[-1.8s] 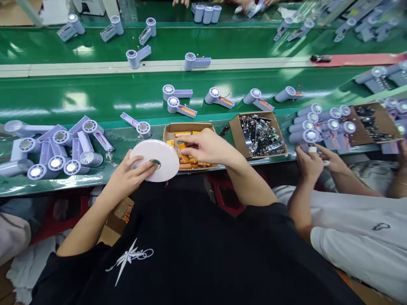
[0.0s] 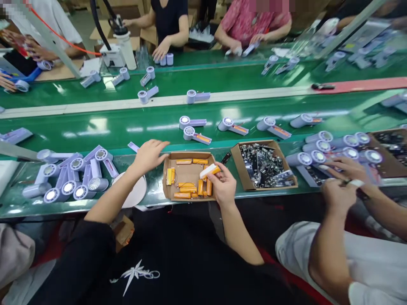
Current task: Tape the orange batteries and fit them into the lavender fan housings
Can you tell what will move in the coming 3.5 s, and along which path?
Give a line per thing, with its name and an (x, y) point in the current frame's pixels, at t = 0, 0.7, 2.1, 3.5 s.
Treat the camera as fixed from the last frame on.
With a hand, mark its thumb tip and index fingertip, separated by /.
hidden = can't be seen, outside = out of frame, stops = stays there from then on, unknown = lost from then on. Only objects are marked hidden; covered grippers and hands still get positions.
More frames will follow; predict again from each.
orange battery: (210, 171) (209, 166) (173, 136) (177, 133)
lavender fan housing: (191, 122) (161, 128) (161, 135) (170, 135)
left hand: (165, 155)/(169, 144) (152, 135)/(161, 131) (165, 139)/(166, 140) (135, 204)/(137, 188)
right hand: (207, 174)/(213, 164) (206, 167)/(211, 159) (173, 141)/(170, 134) (194, 187)/(190, 186)

